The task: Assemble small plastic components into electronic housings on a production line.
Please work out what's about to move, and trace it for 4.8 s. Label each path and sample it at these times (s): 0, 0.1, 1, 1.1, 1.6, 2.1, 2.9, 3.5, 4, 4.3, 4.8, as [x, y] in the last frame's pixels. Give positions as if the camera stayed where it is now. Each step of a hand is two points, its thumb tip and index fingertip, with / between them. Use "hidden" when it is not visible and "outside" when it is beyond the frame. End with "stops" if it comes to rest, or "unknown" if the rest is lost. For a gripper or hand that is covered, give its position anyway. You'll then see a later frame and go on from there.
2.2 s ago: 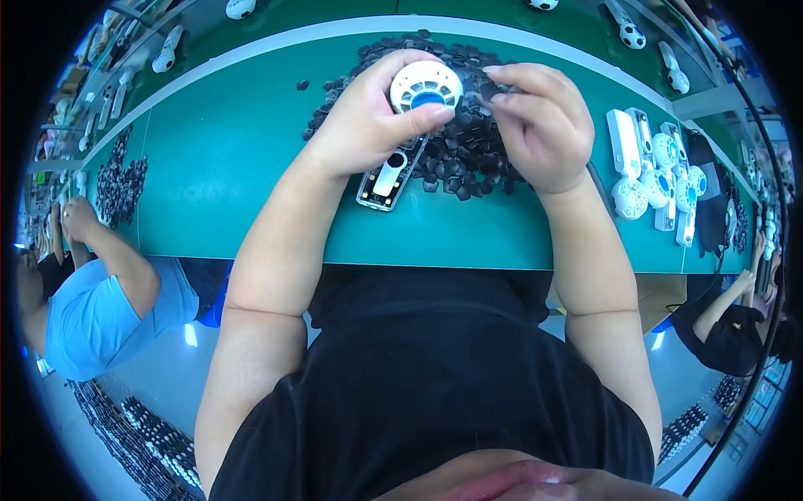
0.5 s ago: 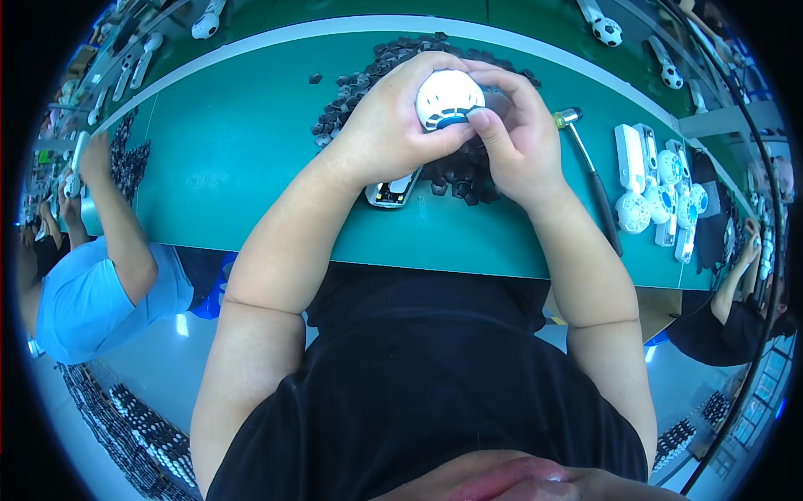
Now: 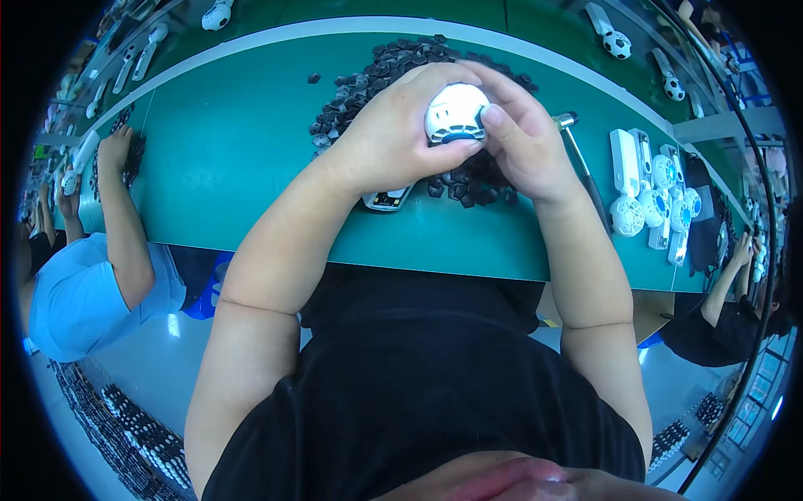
white handheld fan with soccer-ball head: [439, 135] [438, 139] [356, 23] [364, 28] [411, 38] [416, 48] [363, 41] [369, 48] [377, 53] [388, 44] [393, 46]
black plastic pentagon piece: [483, 115] [480, 119] [377, 66] [383, 75] hidden hidden hidden hidden hidden hidden hidden
black plastic pentagon piece: hidden hidden hidden hidden [497, 111] [482, 113] [448, 100] [444, 97] [449, 102] [452, 113] [450, 118]
left hand: [470, 145]/[474, 82] [469, 149]/[474, 84] [344, 20]/[393, 23] [355, 30]/[401, 35] [426, 60]/[454, 58] [448, 83]/[441, 48] [389, 77]/[386, 46] [383, 70]/[389, 55] [365, 63]/[399, 62] [386, 63]/[407, 58] [414, 68]/[423, 49]
right hand: [481, 106]/[462, 75] [478, 112]/[456, 78] [442, 179]/[441, 173] [438, 166]/[439, 162] [498, 121]/[504, 115] [484, 124]/[492, 115] [446, 119]/[455, 105] [448, 113]/[459, 105] [453, 114]/[460, 105] [468, 135]/[472, 128] [465, 125]/[465, 119]

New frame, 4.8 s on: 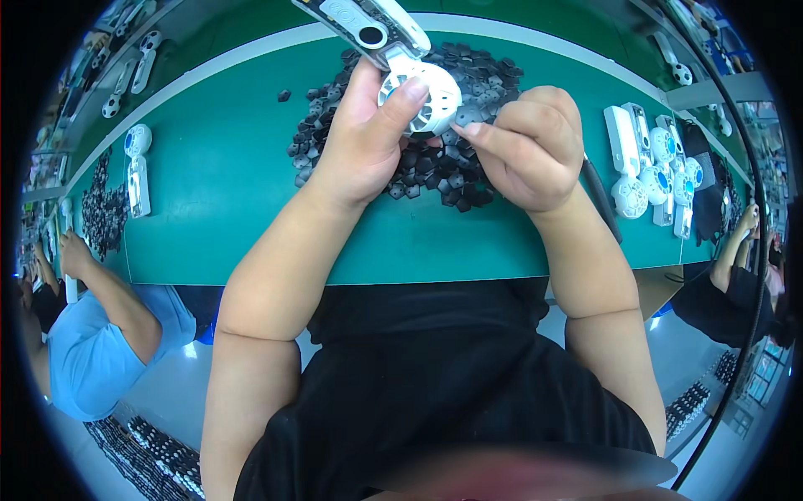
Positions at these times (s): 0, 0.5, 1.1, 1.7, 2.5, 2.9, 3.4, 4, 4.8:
white handheld fan with soccer-ball head: [390, 53] [375, 55] [373, 48] [387, 29] [477, 86] [377, 58] [398, 52] [417, 48] [485, 85]
black plastic pentagon piece: [459, 127] [453, 103] [452, 101] hidden hidden hidden hidden hidden hidden
black plastic pentagon piece: hidden hidden hidden hidden hidden hidden [475, 123] [466, 95] [458, 132]
left hand: [417, 77]/[421, 51] [435, 95]/[407, 49] [428, 90]/[399, 44] [415, 73]/[410, 51] [471, 152]/[459, 109] [397, 59]/[390, 41] [418, 78]/[415, 56] [443, 99]/[435, 63] [453, 138]/[464, 80]
right hand: [474, 130]/[476, 128] [452, 107]/[449, 83] [459, 98]/[429, 56] [462, 107]/[474, 102] [505, 91]/[514, 85] [463, 146]/[467, 135] [484, 141]/[487, 138] [476, 96]/[481, 84] [456, 131]/[439, 94]

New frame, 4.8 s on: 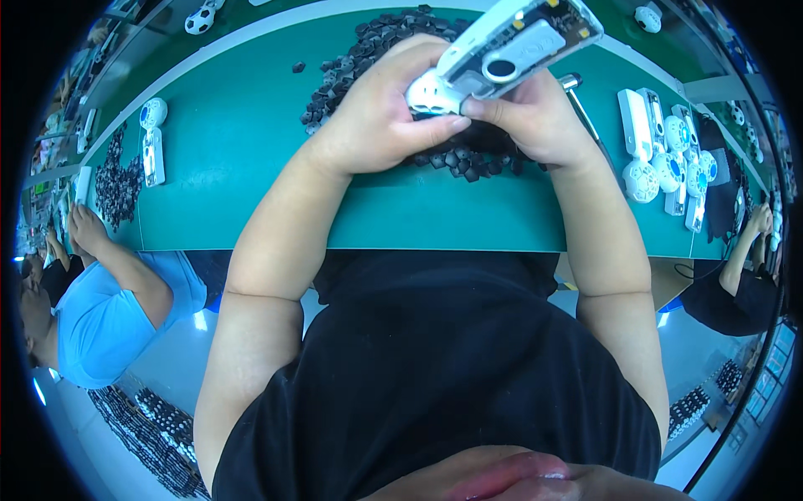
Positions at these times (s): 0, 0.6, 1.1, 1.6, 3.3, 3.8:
white handheld fan with soccer-ball head: [496, 63] [416, 22] [485, 49] [474, 82] outside outside
black plastic pentagon piece: [465, 106] [430, 56] hidden hidden hidden hidden
left hand: [461, 113]/[472, 56] [439, 76]/[428, 19] [466, 103]/[454, 47] [474, 129]/[475, 81] outside [125, 98]/[152, 46]
right hand: [462, 105]/[447, 69] [471, 128]/[471, 115] [490, 118]/[494, 113] [489, 99]/[490, 97] unknown

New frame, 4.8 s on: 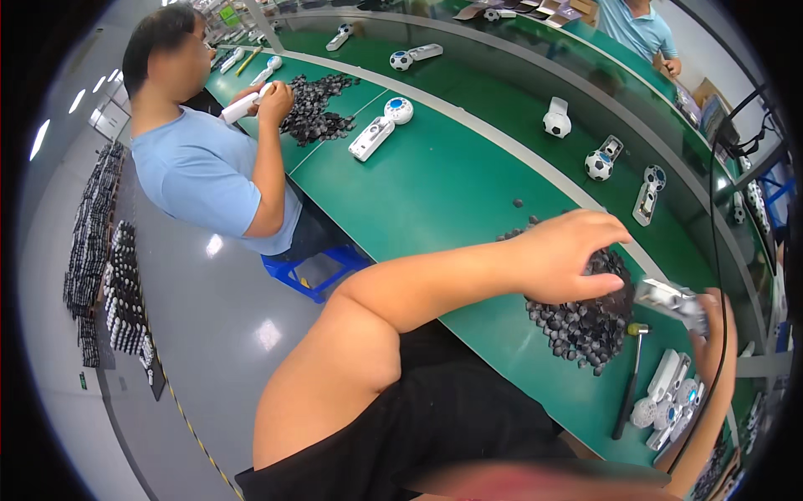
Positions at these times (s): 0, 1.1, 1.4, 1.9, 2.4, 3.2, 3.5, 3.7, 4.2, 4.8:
white handheld fan with soccer-ball head: [673, 304] [555, 257] [557, 269] [557, 278] [552, 271] [545, 263] [544, 260] [556, 278] [554, 262] [550, 265]
black plastic pentagon piece: hidden hidden [605, 278] [606, 267] [597, 264] [579, 258] [578, 252] hidden hidden hidden
left hand: [607, 284]/[623, 238] [583, 225]/[585, 233] [588, 248]/[589, 250] [583, 278]/[585, 255] [582, 252]/[587, 247] [577, 237]/[578, 242] [575, 243]/[577, 235] [581, 269]/[585, 236] [587, 254]/[585, 229] [585, 251]/[582, 233]
right hand: [701, 334]/[704, 298] [596, 287]/[598, 283] [607, 281]/[605, 276] [614, 270]/[615, 264] [608, 282]/[614, 283] [579, 258]/[579, 260] [582, 254]/[579, 243] [594, 268]/[590, 233] [590, 266]/[601, 243] [582, 270]/[586, 264]

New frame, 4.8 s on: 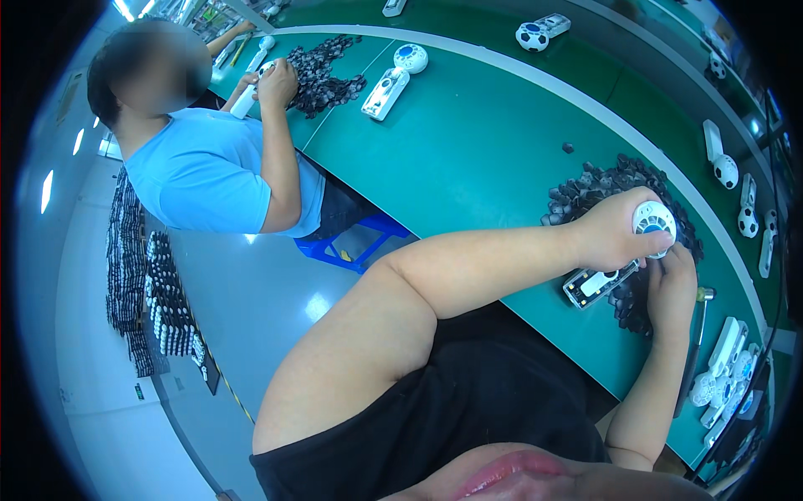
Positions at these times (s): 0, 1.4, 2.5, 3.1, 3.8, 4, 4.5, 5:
white handheld fan with soccer-ball head: [626, 256] [622, 249] [615, 263] [612, 252] [619, 248] [620, 254] [617, 266] [613, 276]
black plastic pentagon piece: hidden [669, 265] [655, 271] [664, 262] [673, 270] [675, 272] [656, 265] [645, 281]
left hand: [668, 245]/[662, 217] [651, 264]/[662, 218] [637, 283]/[656, 241] [640, 273]/[652, 229] [636, 277]/[653, 234] [647, 275]/[662, 233] [641, 290]/[660, 245] [629, 293]/[661, 254]
right hand: [657, 257]/[661, 250] [669, 273]/[677, 274] [653, 272]/[661, 271] [663, 270]/[674, 257] [662, 284]/[668, 283] [661, 288]/[671, 294] [658, 265]/[659, 243] [650, 281]/[655, 233]

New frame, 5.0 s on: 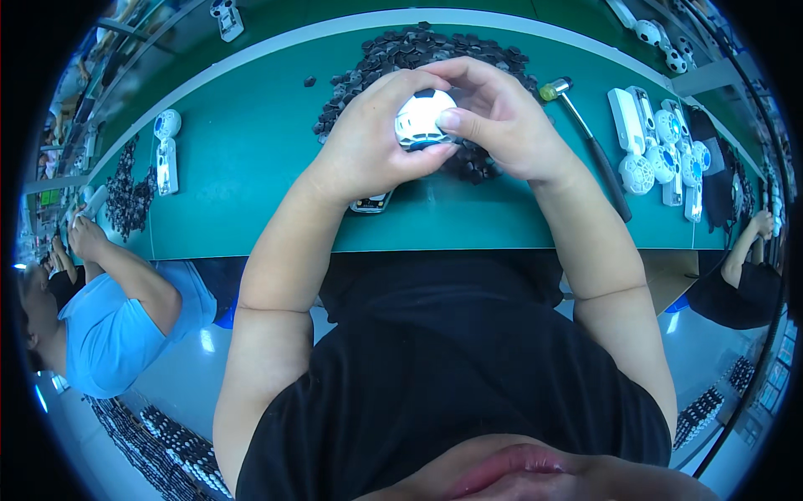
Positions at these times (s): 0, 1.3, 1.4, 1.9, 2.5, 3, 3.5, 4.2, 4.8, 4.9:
white handheld fan with soccer-ball head: [406, 145] [398, 42] [398, 42] [392, 40] [388, 47] [403, 48] [368, 33] [386, 33] [420, 45] [427, 50]
black plastic pentagon piece: hidden [459, 93] [455, 96] [469, 84] [458, 87] [457, 95] [410, 63] hidden hidden hidden
left hand: [445, 146]/[443, 85] [419, 65]/[425, 34] [422, 67]/[421, 32] [420, 68]/[409, 34] [440, 83]/[402, 33] [443, 85]/[412, 32] [382, 48]/[383, 16] [406, 57]/[405, 31] [441, 84]/[434, 47] [447, 89]/[440, 50]
right hand: [440, 117]/[419, 74] [465, 100]/[471, 93] [464, 100]/[469, 88] [471, 83]/[477, 82] [450, 77]/[440, 56] [447, 89]/[435, 51] [463, 120]/[467, 104] [468, 89]/[476, 88] [482, 85]/[487, 76] [476, 84]/[481, 76]

